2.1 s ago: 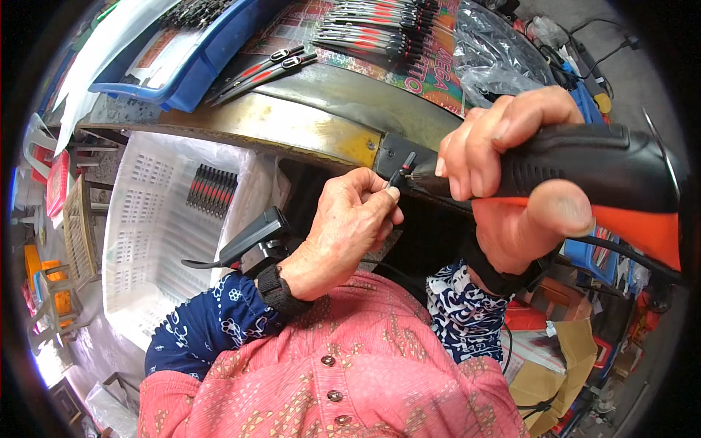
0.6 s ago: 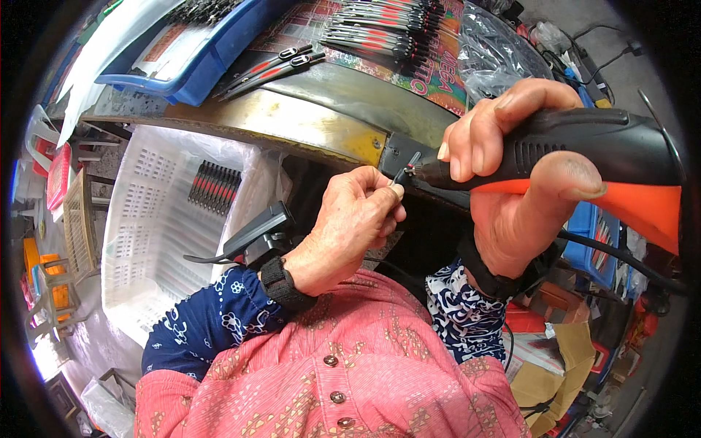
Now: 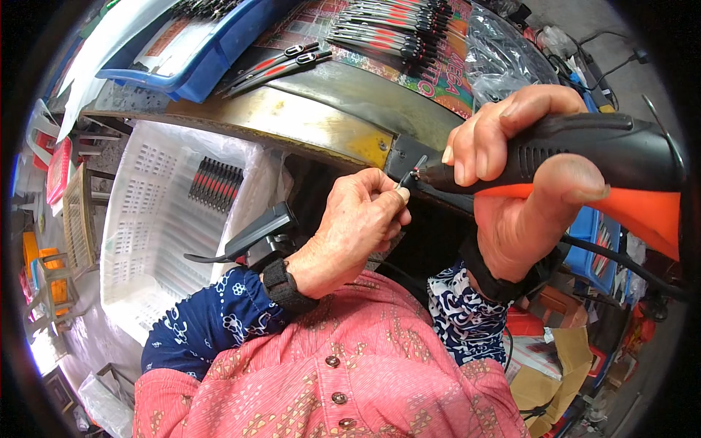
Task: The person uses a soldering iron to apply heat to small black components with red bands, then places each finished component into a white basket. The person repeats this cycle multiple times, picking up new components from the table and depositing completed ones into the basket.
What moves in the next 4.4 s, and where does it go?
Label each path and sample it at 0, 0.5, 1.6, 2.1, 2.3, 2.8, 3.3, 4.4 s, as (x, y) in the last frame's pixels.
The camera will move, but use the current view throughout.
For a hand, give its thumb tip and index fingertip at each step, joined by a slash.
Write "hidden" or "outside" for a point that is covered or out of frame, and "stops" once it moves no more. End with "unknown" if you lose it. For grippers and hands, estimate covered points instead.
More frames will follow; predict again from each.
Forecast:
black and orange soldering iron: (570, 160) (569, 133) (599, 207) (617, 212) (616, 205) (608, 193) (607, 197) (591, 209)
black component with red band: (409, 177) (407, 180) (384, 165) (298, 62) (312, 58) hidden hidden (286, 80)
black component with red band: hidden hidden hidden hidden hidden hidden (389, 52) (406, 177)
left hand: (409, 193)/(407, 197) (410, 192)/(403, 198) (379, 172)/(372, 150) (291, 78)/(295, 65) (300, 70)/(308, 51) (382, 52)/(385, 49) (384, 48)/(392, 39) (400, 190)/(397, 196)
right hand: (619, 193)/(502, 94) (580, 147)/(484, 90) (640, 263)/(550, 134) (630, 244)/(558, 140) (620, 220)/(551, 141) (606, 196)/(548, 144) (613, 201)/(550, 142) (618, 255)/(531, 127)

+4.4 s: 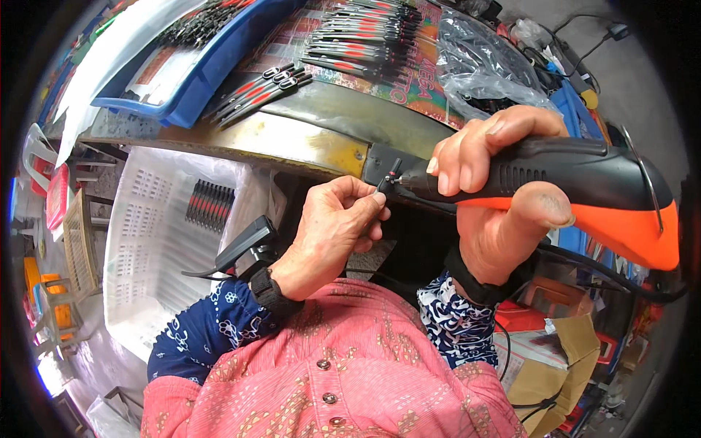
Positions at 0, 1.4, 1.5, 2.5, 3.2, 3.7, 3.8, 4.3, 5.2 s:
black and orange soldering iron: (553, 181) (528, 147) (527, 146) (521, 151) (523, 121) (529, 127) (530, 128) (535, 134) (507, 159)
black component with red band: (387, 182) (390, 181) (390, 182) (389, 184) (390, 187) (389, 187) (392, 188) (395, 187) (255, 74)
left hand: (382, 195)/(380, 201) (388, 196)/(387, 206) (388, 196)/(387, 206) (386, 198)/(385, 206) (388, 201)/(391, 204) (394, 195)/(389, 205) (395, 196)/(388, 206) (399, 196)/(391, 205) (259, 81)/(248, 66)
right hand: (584, 220)/(488, 114) (537, 170)/(463, 105) (536, 168)/(464, 103) (567, 182)/(455, 92) (523, 127)/(450, 91) unknown

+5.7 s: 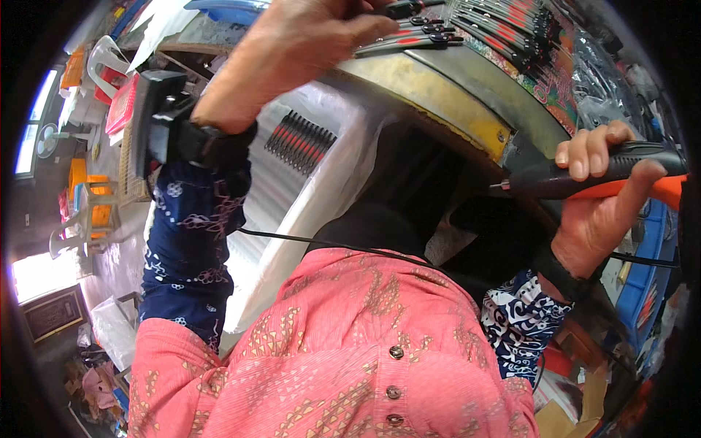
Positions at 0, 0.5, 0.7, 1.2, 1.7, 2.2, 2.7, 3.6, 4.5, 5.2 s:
black and orange soldering iron: (602, 175) (606, 170) (608, 169) (606, 170) (602, 165) (593, 153) (570, 146) (567, 144) (562, 147) (559, 149)
bunch of black and red components: (401, 35) (430, 33) (428, 31) (431, 31) (448, 44) (251, 120) (268, 120) (280, 122) (268, 123) (275, 132)
left hand: (393, 26)/(396, 23) (434, 51)/(406, 24) (430, 48)/(402, 23) (428, 45)/(409, 27) (430, 46)/(425, 26) (258, 125)/(255, 119) (268, 122)/(267, 120) (275, 127)/(275, 119) (271, 125)/(268, 117) (277, 137)/(274, 131)
right hand: (664, 183)/(607, 129) (638, 167)/(591, 140) (637, 166)/(590, 140) (636, 162)/(593, 138) (635, 154)/(593, 133) (626, 132)/(583, 118) (600, 116)/(558, 115) (601, 124)/(564, 128) (597, 124)/(566, 129) (594, 122)/(566, 127)

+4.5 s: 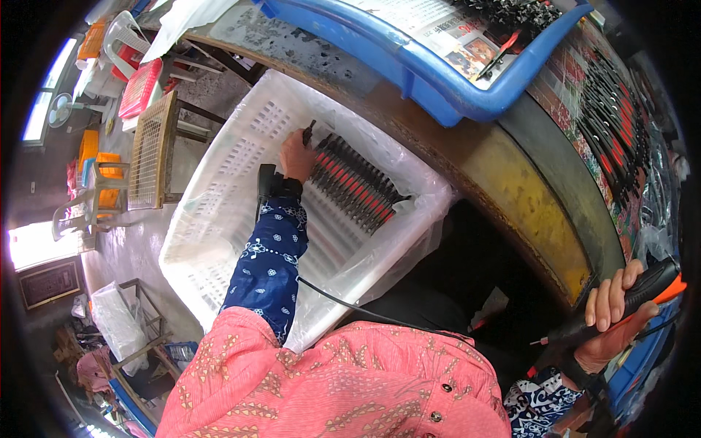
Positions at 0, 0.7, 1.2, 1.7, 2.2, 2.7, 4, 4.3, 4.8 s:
bunch of black and red components: (307, 138) (313, 148) (318, 146) (306, 143) (310, 141) (316, 138) (313, 136) (315, 136) (303, 135)
left hand: (310, 141)/(307, 131) (315, 154)/(312, 147) (320, 151)/(314, 148) (314, 151)/(311, 148) (314, 149)/(310, 139) (320, 145)/(316, 135) (309, 142)/(308, 140) (310, 144)/(310, 138) (308, 138)/(304, 131)

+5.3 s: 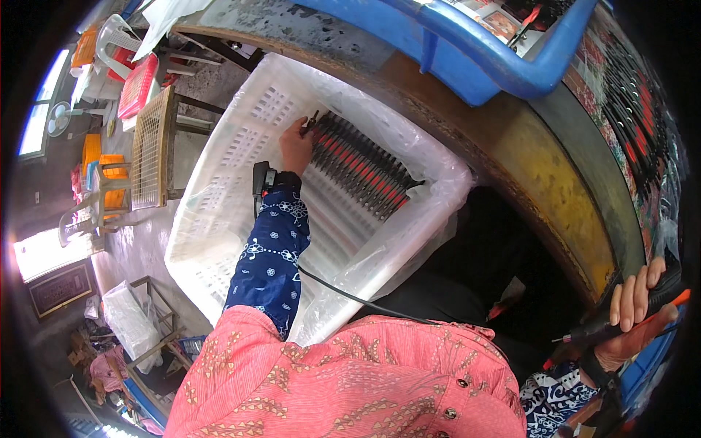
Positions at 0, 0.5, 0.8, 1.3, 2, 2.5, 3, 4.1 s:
left hand: (311, 132)/(307, 120) (311, 125)/(311, 120) (312, 123)/(313, 119) (325, 140)/(312, 123) (340, 148)/(314, 130) (335, 152)/(314, 135) (302, 158)/(300, 154) (303, 162)/(300, 159)

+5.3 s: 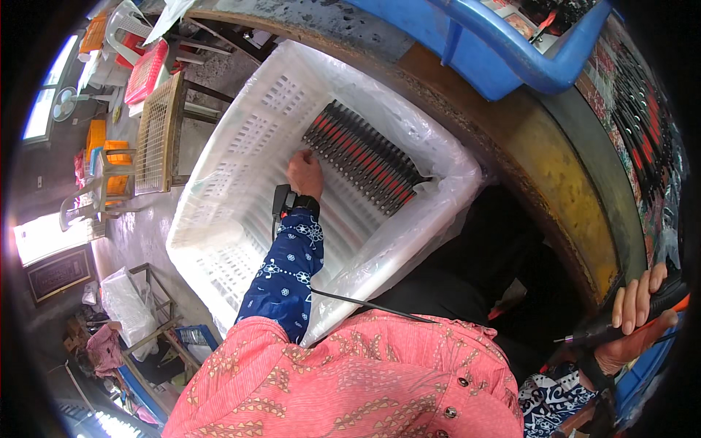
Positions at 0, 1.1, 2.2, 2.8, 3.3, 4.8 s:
left hand: (310, 158)/(308, 151) (350, 147)/(321, 126) (362, 133)/(330, 112) (368, 134)/(337, 111) (383, 152)/(355, 124) (421, 145)/(429, 130)

